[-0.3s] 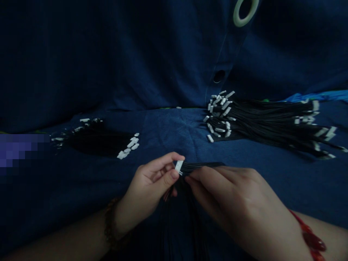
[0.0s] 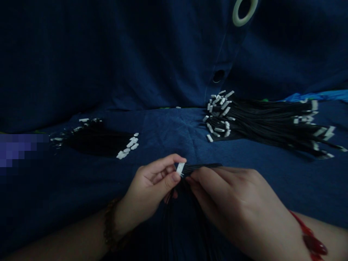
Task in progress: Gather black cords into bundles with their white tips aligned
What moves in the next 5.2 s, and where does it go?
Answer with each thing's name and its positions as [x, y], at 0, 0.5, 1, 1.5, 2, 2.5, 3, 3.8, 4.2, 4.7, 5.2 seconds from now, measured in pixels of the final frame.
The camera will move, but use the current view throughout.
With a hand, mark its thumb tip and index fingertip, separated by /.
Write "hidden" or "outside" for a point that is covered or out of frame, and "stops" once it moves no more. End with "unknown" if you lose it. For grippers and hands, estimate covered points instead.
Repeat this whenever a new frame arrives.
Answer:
black cord bundle with white connectors: [186, 187] [186, 190] [189, 173] [180, 182] [181, 182] [190, 179] [181, 176] [181, 178] [183, 178] [185, 184] [187, 174]
left hand: [183, 172]/[185, 161] [185, 176]/[188, 167] [173, 161]/[172, 148] [178, 164]/[178, 152] [178, 164]/[178, 152] [175, 164]/[176, 151] unknown
right hand: [196, 182]/[197, 196] [195, 185]/[194, 197] [225, 175]/[226, 176] [194, 189]/[186, 207] [188, 192]/[184, 200] [243, 113]/[235, 110] [203, 173]/[204, 179] [203, 181]/[203, 190] [203, 185]/[207, 196] [199, 187]/[197, 195] [221, 202]/[215, 211]

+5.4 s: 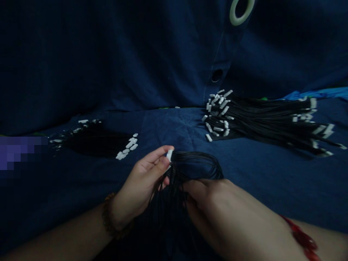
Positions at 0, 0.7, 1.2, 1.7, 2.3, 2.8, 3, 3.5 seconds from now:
left hand: [175, 162]/[174, 149] [171, 157]/[171, 148] [171, 162]/[173, 152] [173, 165]/[175, 155] [178, 170]/[181, 159] [174, 164]/[173, 148] [174, 162]/[174, 151] [175, 162]/[176, 153]
right hand: [199, 203]/[189, 207] [264, 86]/[259, 79] [205, 181]/[203, 189] [203, 182]/[204, 192] [197, 185]/[192, 191] [209, 196]/[211, 209] [195, 205]/[192, 219] [185, 200]/[179, 209]

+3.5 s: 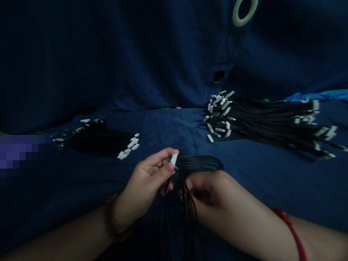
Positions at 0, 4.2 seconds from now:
black cord bundle with white connectors: [185, 180] [190, 167]
left hand: [178, 161]/[178, 153] [181, 160]/[184, 158]

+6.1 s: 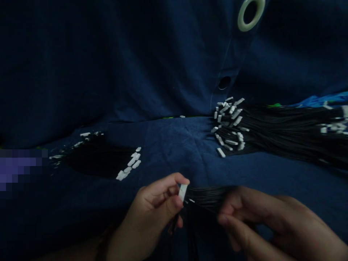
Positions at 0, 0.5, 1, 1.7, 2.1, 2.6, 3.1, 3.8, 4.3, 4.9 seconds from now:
black cord bundle with white connectors: [204, 202] [206, 206] [210, 206] [270, 221] hidden hidden hidden [169, 130] [326, 76] [298, 113]
left hand: [186, 195]/[190, 186] [192, 201]/[195, 191] [198, 204]/[199, 191] [196, 196]/[202, 194] outside unknown

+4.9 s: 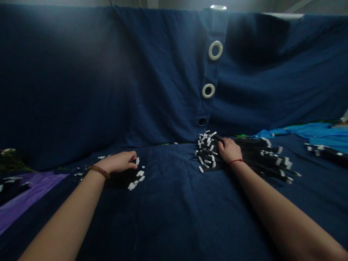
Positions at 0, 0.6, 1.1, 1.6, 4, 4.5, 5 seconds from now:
black cord bundle with loose pin ends: [111, 165] [106, 159] [97, 142] [104, 142] [184, 227] [185, 228] [184, 219]
left hand: [137, 166]/[135, 164] [123, 155]/[121, 157] [107, 138]/[109, 136] [114, 139]/[112, 140] [181, 200]/[181, 196] [183, 202]/[183, 197] [186, 197]/[186, 196]

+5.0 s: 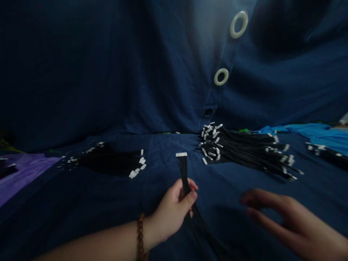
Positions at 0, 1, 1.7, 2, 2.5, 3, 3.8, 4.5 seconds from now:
black cord bundle with loose pin ends: [196, 214] [198, 188] [196, 181] [196, 183] [190, 185] [190, 180] [182, 173] [192, 182]
left hand: [198, 192]/[196, 190] [177, 167]/[181, 167] [167, 161]/[165, 157] [200, 196]/[212, 190] [200, 209]/[206, 206] [186, 191]/[193, 192] [172, 158]/[171, 166] [188, 174]/[184, 174]

